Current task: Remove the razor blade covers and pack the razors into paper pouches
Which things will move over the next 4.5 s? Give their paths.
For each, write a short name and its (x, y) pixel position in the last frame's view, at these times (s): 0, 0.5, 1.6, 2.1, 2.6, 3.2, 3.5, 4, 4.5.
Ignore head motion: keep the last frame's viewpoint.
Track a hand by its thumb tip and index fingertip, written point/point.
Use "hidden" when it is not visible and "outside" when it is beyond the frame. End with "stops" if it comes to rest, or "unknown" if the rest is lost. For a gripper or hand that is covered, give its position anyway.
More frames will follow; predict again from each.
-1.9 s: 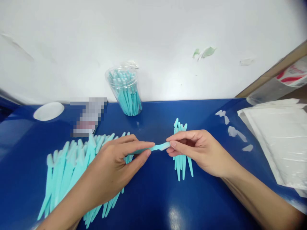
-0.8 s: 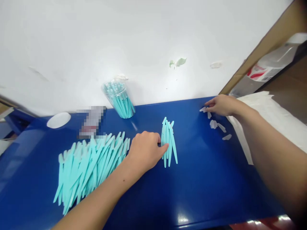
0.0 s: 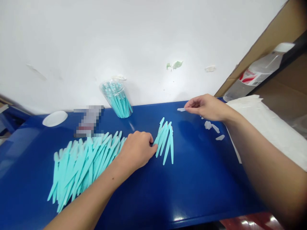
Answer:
turquoise eyebrow razor: (155, 142) (147, 144) hidden hidden (130, 139) (123, 138) (126, 132) (134, 135) (87, 165)
translucent blade cover: (182, 109) (165, 120) (149, 131) (149, 133) (144, 137) (149, 132) (151, 130) (149, 131) hidden
left hand: (153, 143)/(151, 147) (144, 148)/(143, 150) unknown
right hand: (185, 110)/(185, 112) (167, 119)/(169, 119) (154, 130)/(156, 131) (153, 131)/(156, 133) (150, 135)/(151, 137) (154, 132)/(156, 133) (155, 129)/(158, 131) (153, 130)/(154, 132) (204, 111)/(203, 108)

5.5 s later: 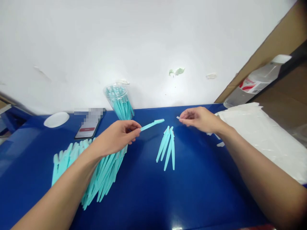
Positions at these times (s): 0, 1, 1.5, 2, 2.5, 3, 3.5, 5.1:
turquoise eyebrow razor: (145, 127) (139, 140) (135, 147) hidden hidden hidden hidden hidden
turquoise eyebrow razor: (162, 144) (162, 144) (162, 144) (162, 144) (161, 145) (127, 131) (132, 135) hidden
translucent blade cover: (179, 118) (153, 134) (150, 139) hidden hidden hidden hidden hidden
translucent blade cover: (205, 122) (205, 122) (205, 122) (205, 122) (200, 123) (156, 139) (156, 130) (151, 135)
right hand: (178, 120)/(179, 122) (157, 139)/(151, 137) (157, 141)/(149, 135) (208, 123)/(202, 118) (199, 124)/(199, 123) (159, 136)/(157, 131) (160, 128)/(163, 127) (156, 131)/(158, 129)

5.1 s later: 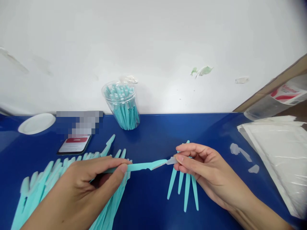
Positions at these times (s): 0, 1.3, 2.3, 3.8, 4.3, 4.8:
turquoise eyebrow razor: (173, 175) (173, 175) (166, 163) (136, 172) (141, 174) (72, 195)
translucent blade cover: (235, 148) (235, 148) (221, 140) (163, 170) (166, 173) hidden
right hand: (178, 156)/(177, 149) (229, 147)/(227, 141) (216, 142)/(219, 145) (171, 169)/(165, 168) (169, 169)/(163, 165) (234, 139)/(233, 137)

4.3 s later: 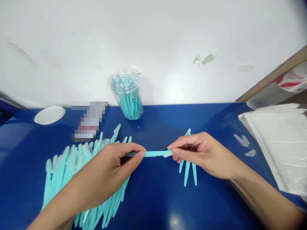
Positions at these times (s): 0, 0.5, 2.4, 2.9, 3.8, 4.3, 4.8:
turquoise eyebrow razor: (146, 154) (89, 171) hidden hidden hidden hidden hidden
turquoise eyebrow razor: (184, 153) (184, 153) hidden (144, 148) (143, 138) (145, 153) hidden
translucent blade cover: (245, 140) (245, 140) (170, 138) (167, 146) (174, 137) (170, 147) hidden
left hand: (143, 154)/(139, 162) (89, 170)/(83, 164) unknown
right hand: (171, 150)/(166, 148) (233, 127)/(233, 125) (176, 138)/(175, 138) (172, 145)/(172, 146) (178, 136)/(178, 139) (185, 145)/(182, 138) (264, 145)/(265, 148)

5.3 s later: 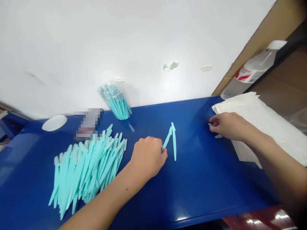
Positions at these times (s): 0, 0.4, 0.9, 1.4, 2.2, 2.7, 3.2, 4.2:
turquoise eyebrow razor: (166, 142) (136, 128) (126, 132) (125, 133) (133, 140) (104, 146) (121, 132) (121, 132)
turquoise eyebrow razor: (174, 142) (174, 142) (174, 142) (174, 142) (174, 142) (174, 142) (169, 137) (123, 138)
translucent blade cover: (211, 125) (161, 120) (148, 126) (149, 128) (150, 136) (139, 129) (129, 124) (129, 124)
translucent blade cover: (219, 136) (219, 136) (219, 136) (219, 136) (219, 136) (219, 136) (198, 135) (144, 133)
left hand: (162, 148)/(159, 153) (130, 132)/(130, 137) (119, 133)/(119, 138) (118, 135)/(119, 138) (128, 143)/(130, 146) (113, 156)/(108, 152) (167, 142)/(165, 145) (118, 140)/(121, 142)
right hand: (210, 128)/(207, 126) (163, 117)/(166, 117) (151, 124)/(153, 125) (151, 126)/(152, 127) (157, 129)/(157, 124) unknown

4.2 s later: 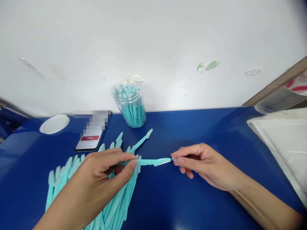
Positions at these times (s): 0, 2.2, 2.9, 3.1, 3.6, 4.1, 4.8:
turquoise eyebrow razor: (141, 142) (141, 142) (141, 142) (141, 142) (141, 142) (148, 131) (188, 163)
turquoise eyebrow razor: (143, 162) (127, 185) (131, 180) stops
translucent blade cover: (149, 133) (149, 133) (149, 133) (149, 133) (149, 133) (133, 105) hidden
white paper pouch: (285, 157) hidden (205, 169) (206, 170) (207, 159) (203, 152) (191, 147)
left hand: (135, 162)/(138, 164) (133, 193)/(132, 180) (175, 182)/(171, 160) (174, 180)/(169, 159) (168, 162)/(156, 145) (158, 124)/(146, 130) (158, 171)/(158, 163)

